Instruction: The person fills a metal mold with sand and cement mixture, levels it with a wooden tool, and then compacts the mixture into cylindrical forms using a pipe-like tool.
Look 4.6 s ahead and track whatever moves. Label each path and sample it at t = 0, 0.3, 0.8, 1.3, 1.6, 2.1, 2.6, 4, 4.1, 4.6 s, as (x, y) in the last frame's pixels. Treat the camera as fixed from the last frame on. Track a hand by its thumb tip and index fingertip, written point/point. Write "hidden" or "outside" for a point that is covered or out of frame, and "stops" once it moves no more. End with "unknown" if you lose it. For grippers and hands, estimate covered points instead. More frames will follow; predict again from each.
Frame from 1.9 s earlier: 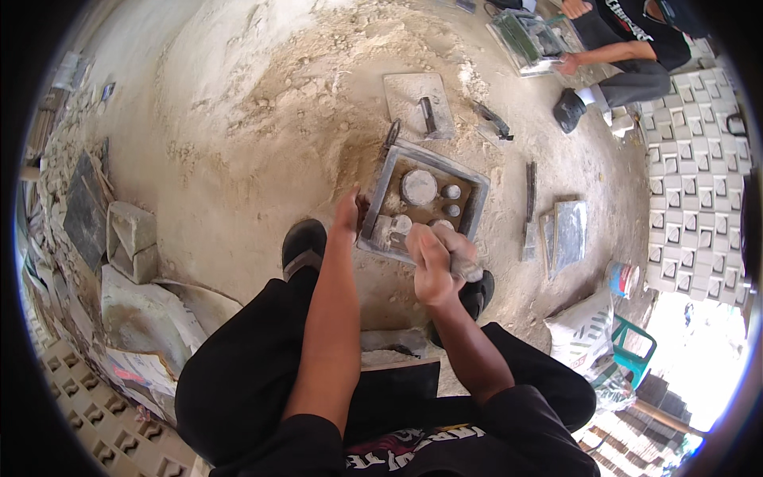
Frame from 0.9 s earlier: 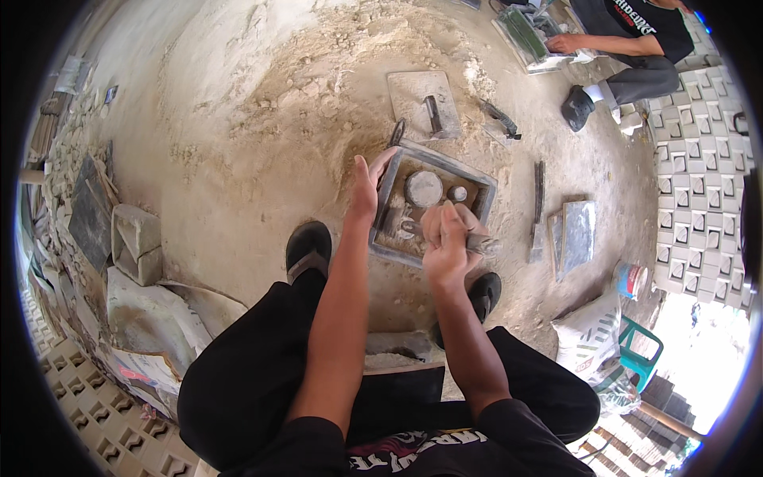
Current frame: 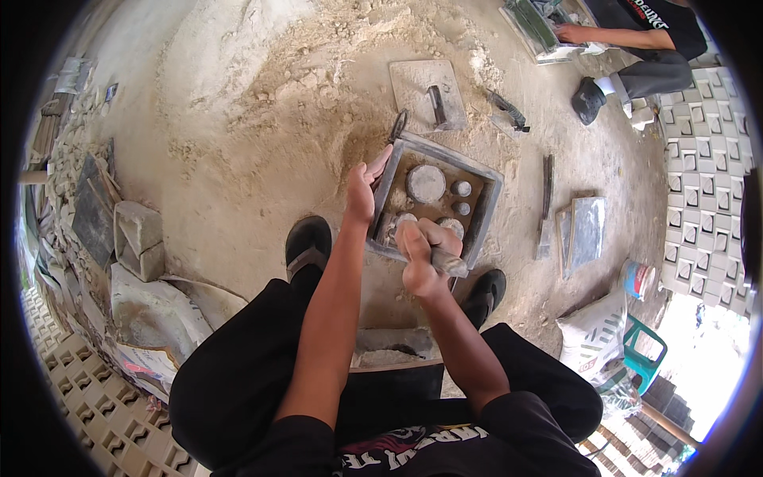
metal hammer-like tamper with pipe handle: (427, 248) (431, 240) (433, 210) (443, 175) (458, 157) (452, 135) (454, 131) (441, 205) (431, 220) (427, 256)
right hand: (420, 221)/(424, 248) (433, 220)/(434, 250) (444, 188)/(445, 217) (442, 150)/(442, 176) (459, 127)/(460, 155) (454, 103)/(459, 137) (447, 102)/(452, 128) (431, 176)/(434, 205) (417, 192)/(422, 224) (410, 225)/(412, 248)

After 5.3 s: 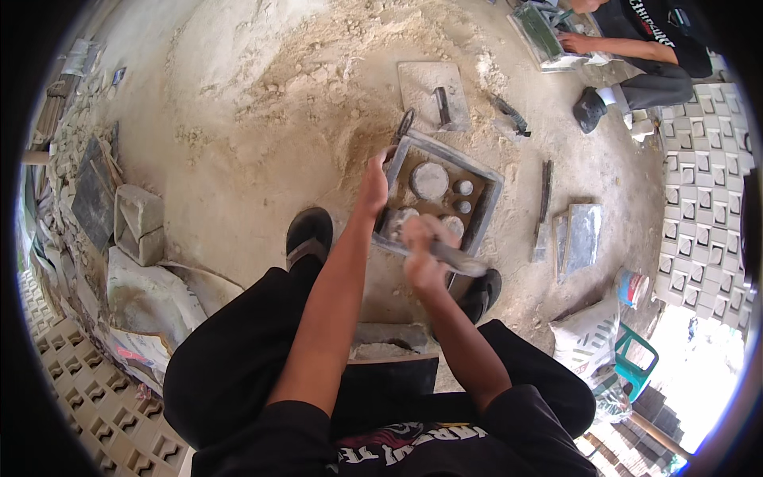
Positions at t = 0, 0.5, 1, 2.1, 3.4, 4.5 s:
metal hammer-like tamper with pipe handle: (432, 247) (437, 245) (449, 223) (445, 158) (454, 160) (451, 205)
left hand: (379, 154)/(397, 148) (378, 151)/(397, 145) (374, 157)/(391, 148) (380, 158)/(391, 151) (381, 156)/(390, 151) (350, 174)/(361, 183)
right hand: (418, 221)/(417, 246) (418, 219)/(413, 239) (439, 190)/(430, 215) (452, 121)/(444, 149) (466, 133)/(462, 157) (459, 168)/(450, 202)

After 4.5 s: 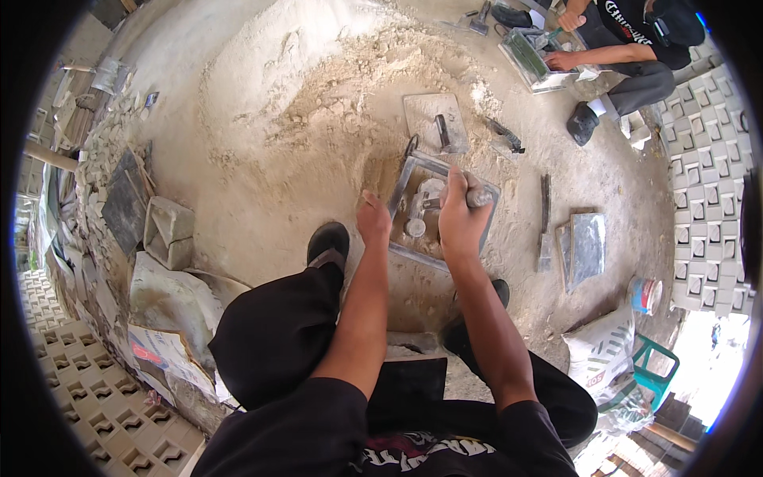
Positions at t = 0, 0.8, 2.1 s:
metal hammer-like tamper with pipe handle: (448, 202) (447, 208) (456, 227)
right hand: (452, 170)/(447, 199) (458, 171)/(450, 201) (433, 201)/(443, 226)

